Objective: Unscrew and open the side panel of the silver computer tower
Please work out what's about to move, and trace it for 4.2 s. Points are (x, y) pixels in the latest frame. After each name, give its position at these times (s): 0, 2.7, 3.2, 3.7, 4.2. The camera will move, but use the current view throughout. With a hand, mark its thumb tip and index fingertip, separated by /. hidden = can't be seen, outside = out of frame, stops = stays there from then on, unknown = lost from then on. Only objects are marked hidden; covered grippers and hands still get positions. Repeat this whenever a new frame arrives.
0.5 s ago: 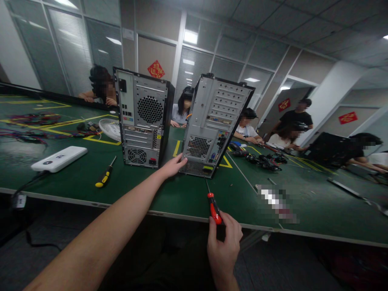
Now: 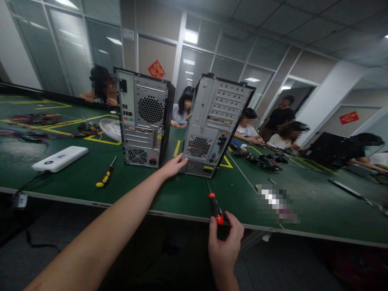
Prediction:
right hand: (213, 218)/(224, 212) (213, 218)/(220, 214) (216, 216)/(223, 212) (216, 218)/(219, 208) (213, 220)/(215, 211)

